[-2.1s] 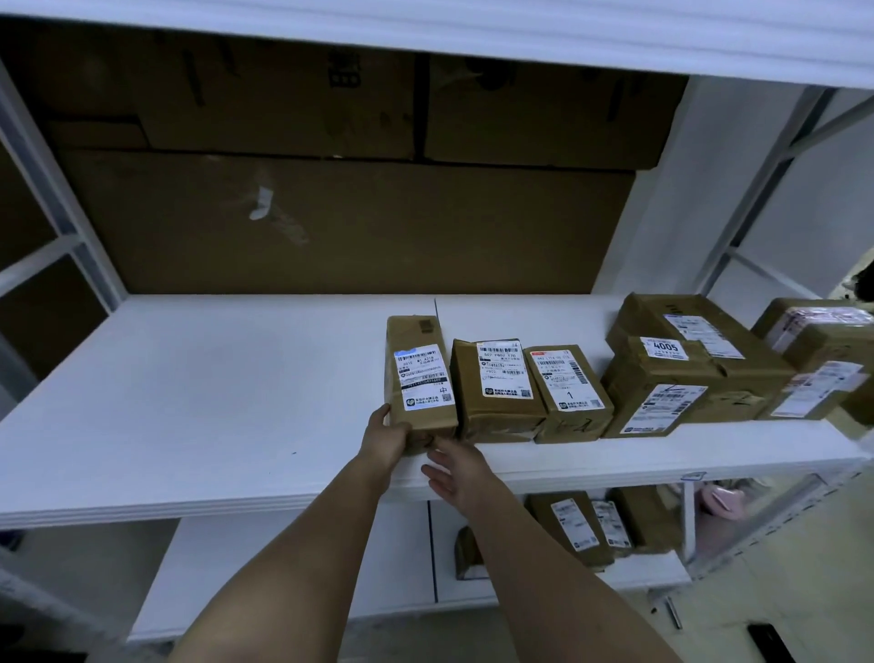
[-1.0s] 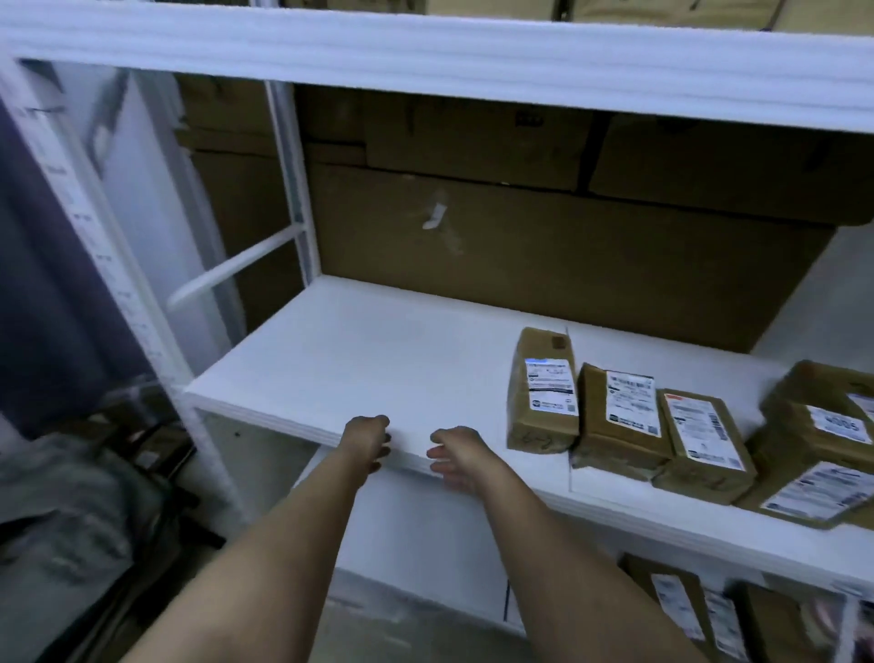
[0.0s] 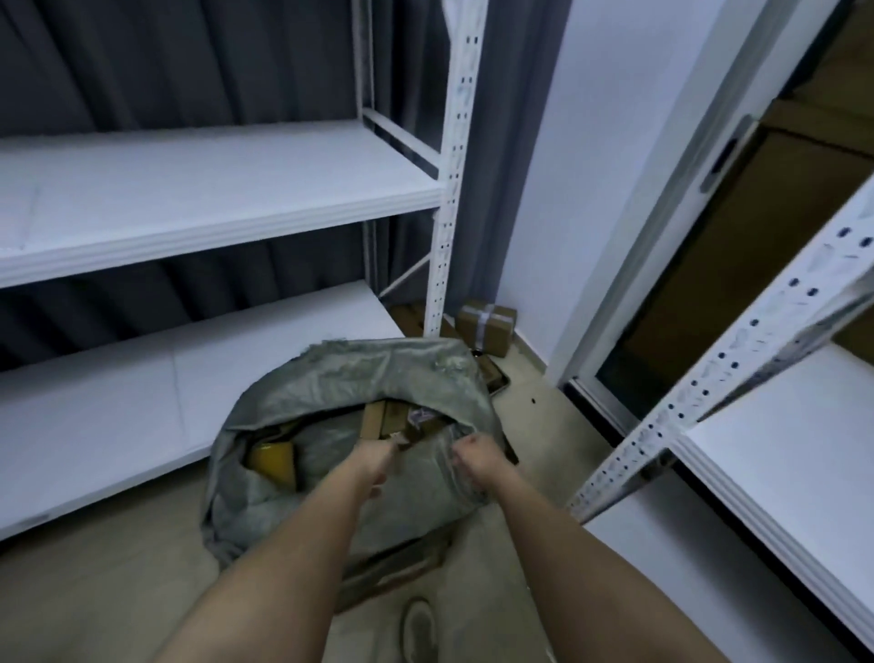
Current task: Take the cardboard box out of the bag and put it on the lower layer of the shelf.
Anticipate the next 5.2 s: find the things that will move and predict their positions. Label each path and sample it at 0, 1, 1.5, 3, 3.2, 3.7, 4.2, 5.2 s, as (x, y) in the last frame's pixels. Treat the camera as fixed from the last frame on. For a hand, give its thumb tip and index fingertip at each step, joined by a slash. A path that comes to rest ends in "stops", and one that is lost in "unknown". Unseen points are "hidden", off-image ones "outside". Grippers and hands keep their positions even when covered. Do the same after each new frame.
small cardboard box marked 6-3: (382, 421) (377, 416) (356, 428) (380, 319) (404, 318) (589, 443) outside outside
left hand: (400, 436)/(394, 450) (385, 432)/(359, 416) (355, 428)/(338, 435) (362, 285)/(370, 313) (394, 295)/(395, 314) (582, 415)/(572, 433) outside outside
right hand: (454, 444)/(455, 448) (392, 427)/(392, 413) (387, 424)/(395, 415) (412, 286)/(411, 313) (427, 296)/(416, 322) (621, 428)/(609, 456) outside outside

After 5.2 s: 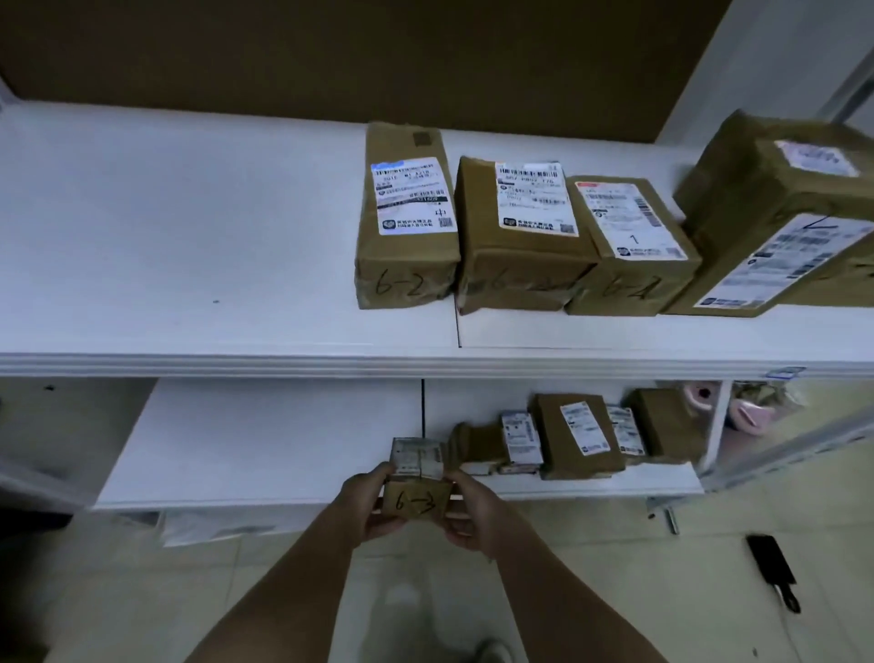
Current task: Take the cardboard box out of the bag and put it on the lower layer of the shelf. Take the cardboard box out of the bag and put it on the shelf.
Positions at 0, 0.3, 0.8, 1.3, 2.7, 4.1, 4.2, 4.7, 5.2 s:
small cardboard box marked 6-3: (417, 480) (423, 472) (425, 464) (424, 457) (428, 454) hidden hidden hidden hidden
left hand: (399, 466)/(405, 482) (409, 473)/(414, 479) (409, 475)/(409, 477) (413, 468)/(408, 468) (341, 480)/(346, 490) unknown
right hand: (440, 473)/(435, 490) (442, 478)/(440, 488) (438, 477)/(435, 485) (434, 473)/(433, 481) (384, 486)/(381, 494) outside outside outside outside

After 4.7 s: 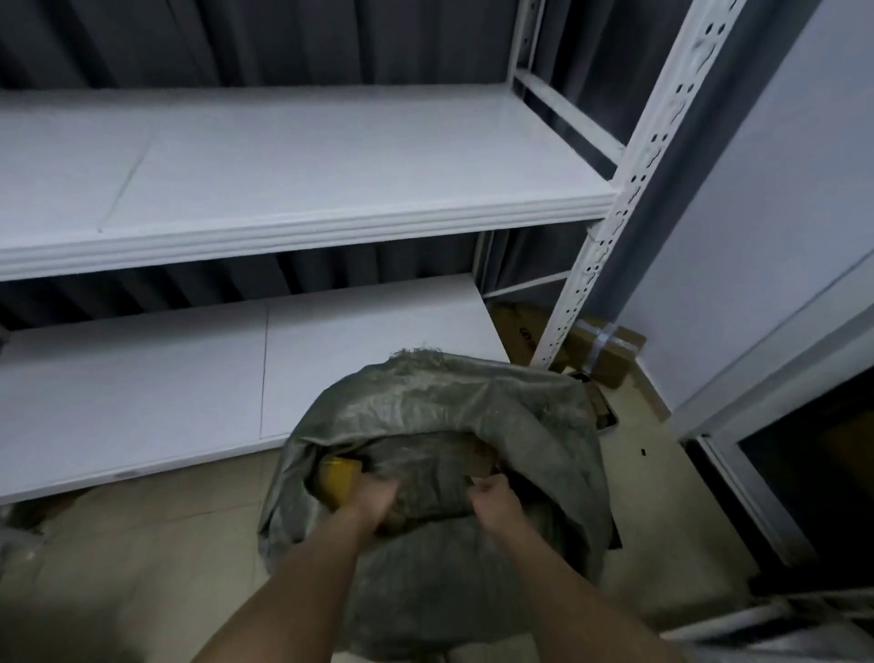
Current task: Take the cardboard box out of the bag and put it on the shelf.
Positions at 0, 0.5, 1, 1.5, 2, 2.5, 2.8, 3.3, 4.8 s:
cardboard box with white tape marked 6-1: hidden hidden hidden (483, 394) hidden hidden hidden (531, 446) (710, 481)
gray-green woven bag: (437, 492) (432, 466) (440, 465) (441, 456) (445, 445) (472, 437) (472, 435) (445, 446) (478, 594)
left hand: (401, 470)/(401, 481) (461, 437)/(459, 416) (461, 433)/(477, 420) (454, 395)/(466, 372) (538, 437)/(527, 410) (568, 419)/(544, 417) (560, 415)/(540, 410) (517, 420)/(502, 425) (718, 366)/(688, 485)
right hand: (466, 489)/(472, 491) (487, 449)/(480, 427) (533, 380)/(530, 374) (564, 395)/(533, 359) (565, 386)/(543, 363) (575, 380)/(557, 356) (572, 383)/(556, 359) (553, 395)/(551, 369) (839, 462)/(758, 503)

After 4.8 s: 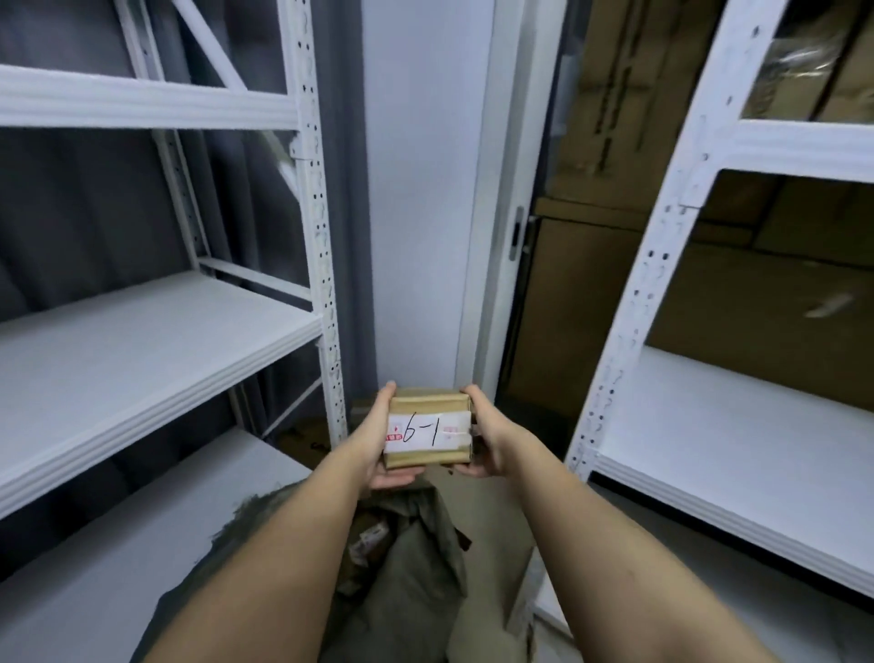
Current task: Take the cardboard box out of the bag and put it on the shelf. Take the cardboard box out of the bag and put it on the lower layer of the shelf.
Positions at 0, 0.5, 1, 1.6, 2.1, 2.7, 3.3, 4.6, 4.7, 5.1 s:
cardboard box with white tape marked 6-1: (429, 429) (672, 388) outside outside outside outside outside outside hidden hidden
left hand: (396, 380)/(422, 436) (628, 313)/(654, 396) outside outside outside outside outside (682, 162)/(667, 178) (566, 223)/(551, 239) (336, 426)/(337, 440)
right hand: (452, 389)/(444, 423) (721, 336)/(697, 393) outside unknown

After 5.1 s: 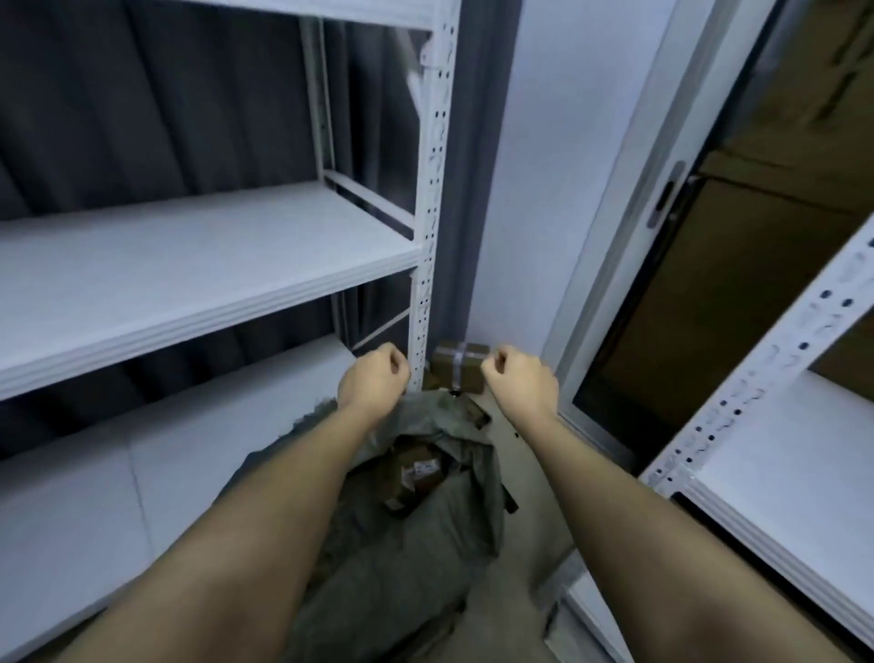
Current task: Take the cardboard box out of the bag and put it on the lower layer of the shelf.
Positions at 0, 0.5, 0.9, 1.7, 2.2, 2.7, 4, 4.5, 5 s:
tall cardboard box marked 6-3 with blue and white label: hidden (386, 472) (386, 472) (376, 486) (390, 428) (427, 343) (500, 373) (681, 598) outside
left hand: (401, 358)/(399, 372) (375, 455)/(360, 453) (398, 477)/(366, 476) (363, 474)/(358, 489) (350, 414)/(354, 436) (395, 338)/(389, 358) (491, 392)/(474, 373) (654, 621)/(636, 565) outside
right hand: (490, 356)/(497, 373) (421, 453)/(430, 461) (411, 476)/(413, 474) (408, 474)/(417, 470) (429, 397)/(447, 415) (461, 353)/(458, 365) (515, 378)/(517, 380) (706, 633)/(697, 615) outside

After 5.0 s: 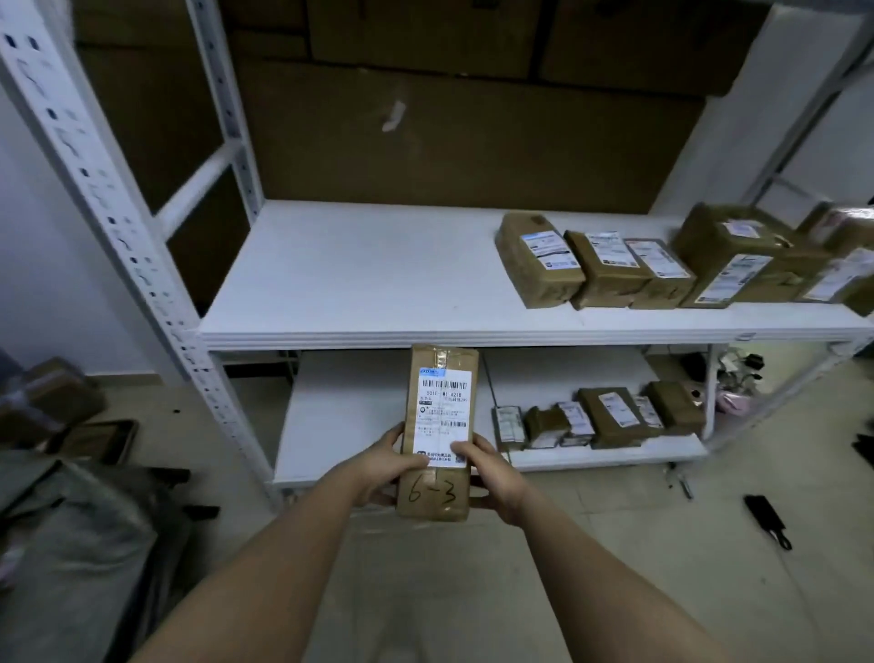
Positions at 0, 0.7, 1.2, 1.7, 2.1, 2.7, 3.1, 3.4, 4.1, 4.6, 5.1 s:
tall cardboard box marked 6-3 with blue and white label: (438, 432) (515, 426) (491, 426) (484, 426) (487, 417) (491, 418) (490, 418) (490, 418) hidden hidden hidden
left hand: (430, 455)/(411, 420) (510, 451)/(489, 418) (489, 445)/(471, 421) (476, 451)/(465, 424) (479, 439)/(467, 414) (487, 440)/(468, 415) (467, 447)/(459, 431) (449, 447)/(447, 450) (298, 440)/(302, 448) outside outside
right hand: (453, 443)/(451, 431) (521, 449)/(522, 429) (495, 446)/(498, 427) (486, 450)/(493, 429) (490, 437)/(499, 418) (497, 441)/(502, 423) (514, 443)/(517, 438) (492, 462)/(492, 466) (351, 392)/(353, 400) (97, 522)/(113, 521) outside

